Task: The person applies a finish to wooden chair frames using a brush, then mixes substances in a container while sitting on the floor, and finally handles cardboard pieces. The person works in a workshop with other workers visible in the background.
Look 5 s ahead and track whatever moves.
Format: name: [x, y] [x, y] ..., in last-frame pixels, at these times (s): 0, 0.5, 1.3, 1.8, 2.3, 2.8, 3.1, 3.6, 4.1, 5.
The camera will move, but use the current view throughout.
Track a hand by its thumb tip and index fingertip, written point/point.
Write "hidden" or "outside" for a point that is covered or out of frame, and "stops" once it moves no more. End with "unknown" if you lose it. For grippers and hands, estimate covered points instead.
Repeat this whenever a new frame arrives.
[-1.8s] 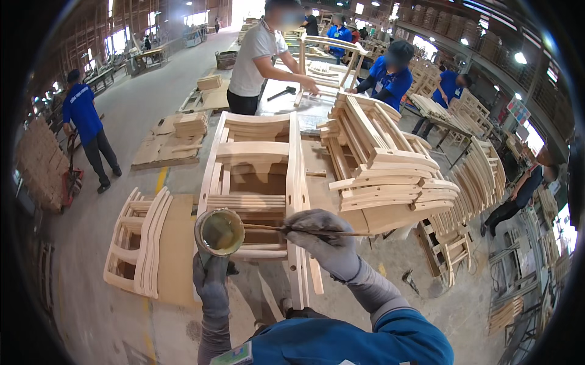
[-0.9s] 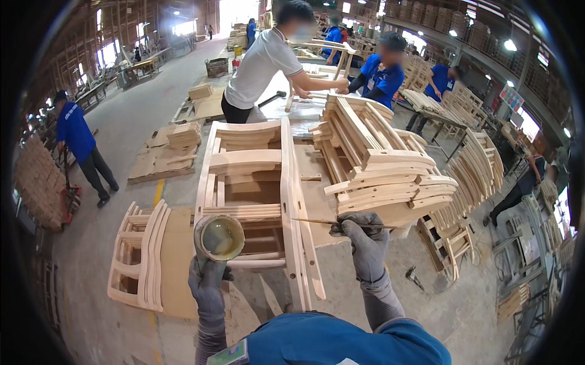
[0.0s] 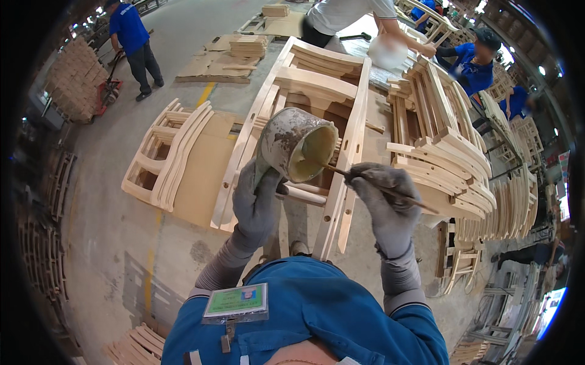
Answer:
glue cup with handle: [300, 146] [308, 140] [285, 137] [241, 163] [241, 167] [221, 176] [190, 170] [181, 148] [218, 131] [208, 115]
thin glue brush stick: [377, 187] [359, 178] [352, 143] [355, 117] [344, 119] [337, 127] [345, 136] [349, 143] [239, 142] [222, 144]
left hand: [271, 176]/[274, 160] [278, 167]/[279, 150] [269, 164]/[266, 152] [232, 191]/[231, 182] [233, 191]/[230, 185] [212, 198]/[210, 191] [180, 190]/[180, 182] [170, 166]/[172, 160] [196, 148]/[201, 138] [188, 135]/[191, 123]
right hand: [363, 184]/[372, 174] [366, 195]/[375, 186] [371, 145]/[370, 140] [346, 123]/[352, 125] [340, 131]/[342, 126] [336, 133]/[339, 128] [346, 131]/[348, 131] [350, 148]/[346, 146] [234, 148]/[236, 138] [214, 159]/[219, 141]

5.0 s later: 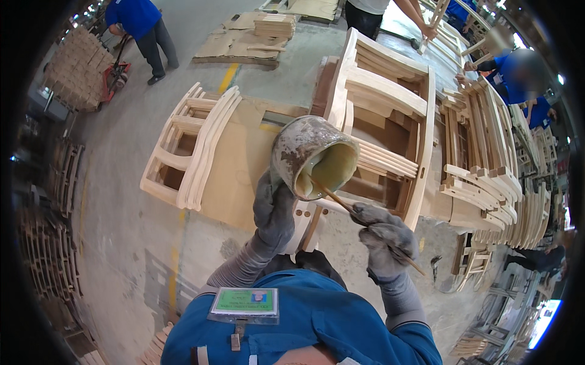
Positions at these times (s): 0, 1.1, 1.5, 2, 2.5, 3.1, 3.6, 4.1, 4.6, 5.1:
glue cup with handle: [315, 159] [229, 171] [227, 176] [235, 176] [315, 187] [402, 264] [463, 308] [498, 262] [511, 195] [506, 172]
thin glue brush stick: [367, 225] [343, 120] [346, 125] [358, 120] [424, 243] [464, 322] outside [476, 337] [507, 262] [516, 190]
left hand: [288, 187]/[284, 165] [228, 194]/[221, 188] [225, 201]/[218, 191] [231, 203]/[226, 191] [293, 207]/[300, 202] [380, 280]/[384, 273] [448, 315]/[447, 312] [489, 267]/[488, 266] [507, 201]/[507, 195] [502, 192]/[506, 182]
right hand: [355, 242]/[366, 224] [339, 122]/[342, 121] [340, 127]/[341, 125] [366, 121]/[365, 118] [426, 241]/[428, 239] [462, 322]/[466, 321] outside/[453, 364] [476, 337]/[478, 334] [520, 244]/[526, 237] [512, 193]/[515, 182]

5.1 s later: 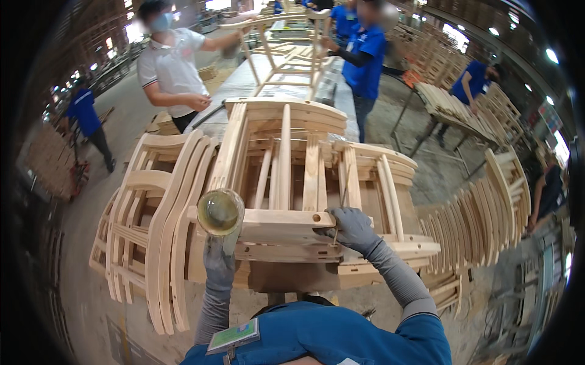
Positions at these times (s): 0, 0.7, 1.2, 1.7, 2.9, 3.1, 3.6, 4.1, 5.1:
glue cup with handle: [220, 212] [251, 212] [323, 251] [335, 327] hidden hidden hidden hidden hidden
left hand: [230, 244]/[226, 227] [238, 237]/[244, 234] [297, 264]/[304, 258] [307, 329]/[310, 329] unknown
right hand: [324, 230]/[332, 208] [362, 208]/[363, 195] [421, 312]/[423, 302] outside unknown

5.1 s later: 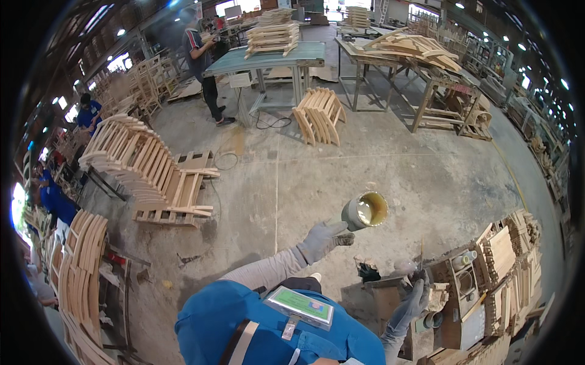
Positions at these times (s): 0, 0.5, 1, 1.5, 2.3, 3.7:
glue cup with handle: [366, 211] [389, 269] [395, 245] [349, 207] [314, 232] [413, 225]
thin glue brush stick: [421, 269] [424, 308] hidden hidden hidden hidden
bunch of green and white rags: [367, 270] [367, 270] [367, 270] [367, 270] [381, 272] [441, 340]
left hand: [344, 225]/[350, 224] [360, 278]/[369, 281] [375, 249]/[381, 256] [336, 208]/[338, 211] [313, 239]/[311, 242] [400, 233]/[401, 231]
right hand: [422, 281]/[422, 273] [417, 324]/[419, 320] [378, 263]/[378, 258] [366, 267]/[362, 267] [376, 266]/[375, 268] [447, 348]/[444, 350]

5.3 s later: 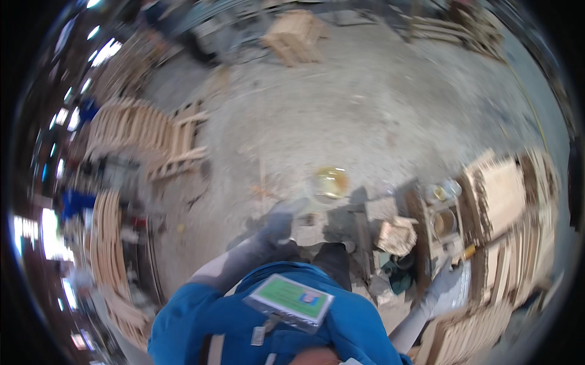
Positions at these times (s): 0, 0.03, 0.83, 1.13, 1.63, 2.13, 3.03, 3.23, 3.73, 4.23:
glue cup with handle: [330, 184] [331, 185] [220, 247] [208, 229] [238, 198] [224, 199] [232, 212] [239, 216] [226, 237] [227, 242]
thin glue brush stick: hidden hidden [253, 208] [304, 209] [375, 249] [450, 238] [446, 232] [445, 226] stops
left hand: [295, 221]/[300, 206] [297, 223]/[303, 206] [214, 270]/[216, 256] [205, 261]/[207, 253] [222, 231]/[219, 220] [218, 217]/[220, 200] [225, 229]/[228, 210] [233, 236]/[231, 216] [214, 248]/[224, 235] [221, 258]/[223, 245]
right hand: [445, 247]/[455, 249] [444, 245]/[453, 246] [238, 239]/[236, 224] [286, 228]/[284, 225] [371, 278]/[369, 270] [455, 249]/[458, 249] [445, 259]/[442, 256] [443, 257]/[440, 255] [440, 260]/[439, 257] [426, 261]/[428, 258]

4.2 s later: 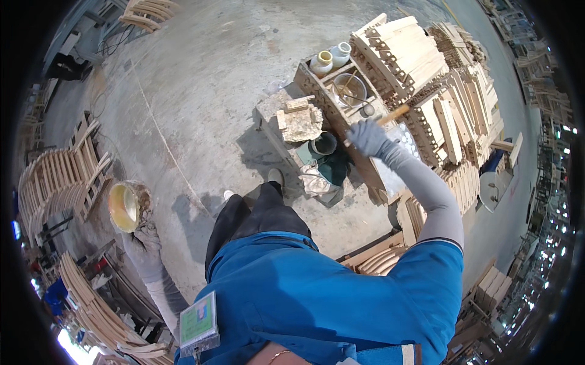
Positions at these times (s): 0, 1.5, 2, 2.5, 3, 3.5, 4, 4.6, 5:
glue cup with handle: [130, 206] [151, 271] [153, 282] [161, 324] [159, 337] [130, 327] [121, 305] [121, 271] [113, 259]
flat wooden stirring stick: [379, 123] [334, 148] [343, 148] [264, 165] [149, 218] [113, 247] [99, 259] [116, 242] [98, 247]
small dark green cup with handle: [324, 144] [331, 143] [334, 146] [270, 173] [157, 227] [107, 255] [106, 267] [121, 251] [116, 245]
left hand: [132, 225]/[129, 211] [151, 286]/[150, 274] [158, 295]/[153, 283] [167, 336]/[162, 326] [166, 346]/[161, 340] [136, 336]/[135, 333] [124, 312]/[124, 309] [121, 277]/[121, 274] [116, 266]/[115, 265]
right hand: [351, 139]/[352, 135] [303, 156]/[299, 150] [317, 158]/[316, 156] [275, 172]/[273, 165] [148, 221]/[149, 218] [104, 249]/[103, 248] [104, 261]/[104, 260] [117, 243]/[118, 240] [99, 246]/[98, 244]

